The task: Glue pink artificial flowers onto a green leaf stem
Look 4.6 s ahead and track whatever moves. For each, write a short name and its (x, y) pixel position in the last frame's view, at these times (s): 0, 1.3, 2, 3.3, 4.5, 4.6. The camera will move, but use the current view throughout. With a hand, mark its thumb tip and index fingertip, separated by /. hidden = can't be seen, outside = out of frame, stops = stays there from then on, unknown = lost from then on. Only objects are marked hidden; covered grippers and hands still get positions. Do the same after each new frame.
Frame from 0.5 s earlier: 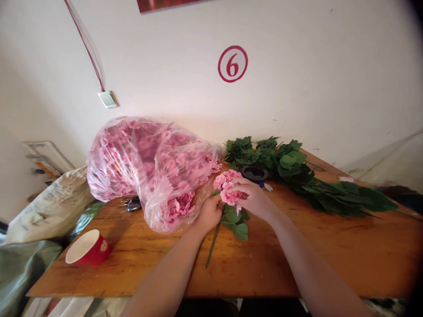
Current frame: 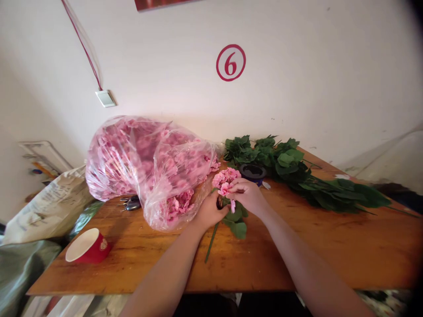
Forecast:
green leaf stem with pink flower head: (225, 205) (224, 204) (227, 201) (228, 200) (233, 201) (232, 201)
small pink flower cluster: (227, 194) (223, 193) (249, 162) hidden (247, 189) (247, 189)
right hand: (227, 195)/(228, 194) (232, 191)/(226, 195) (258, 164)/(252, 165) unknown

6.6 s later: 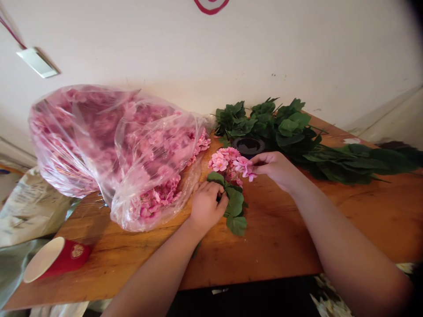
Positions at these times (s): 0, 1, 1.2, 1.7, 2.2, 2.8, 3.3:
small pink flower cluster: (244, 167) (244, 167) (245, 167) (246, 171) (246, 175) (238, 179) (234, 182)
right hand: (247, 171)/(247, 167) (248, 171)/(248, 167) (249, 171)/(248, 166) (251, 173)/(249, 169) (244, 176)/(238, 164) (233, 186)/(239, 187) (238, 186)/(241, 192)

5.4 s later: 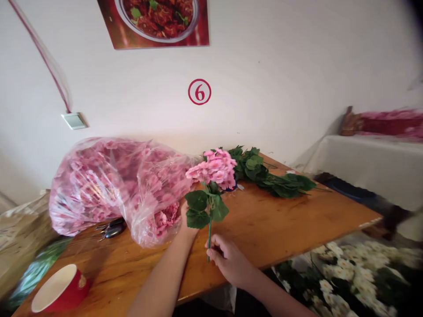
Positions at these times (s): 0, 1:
right hand: (210, 251)/(209, 254) (284, 183)/(283, 197)

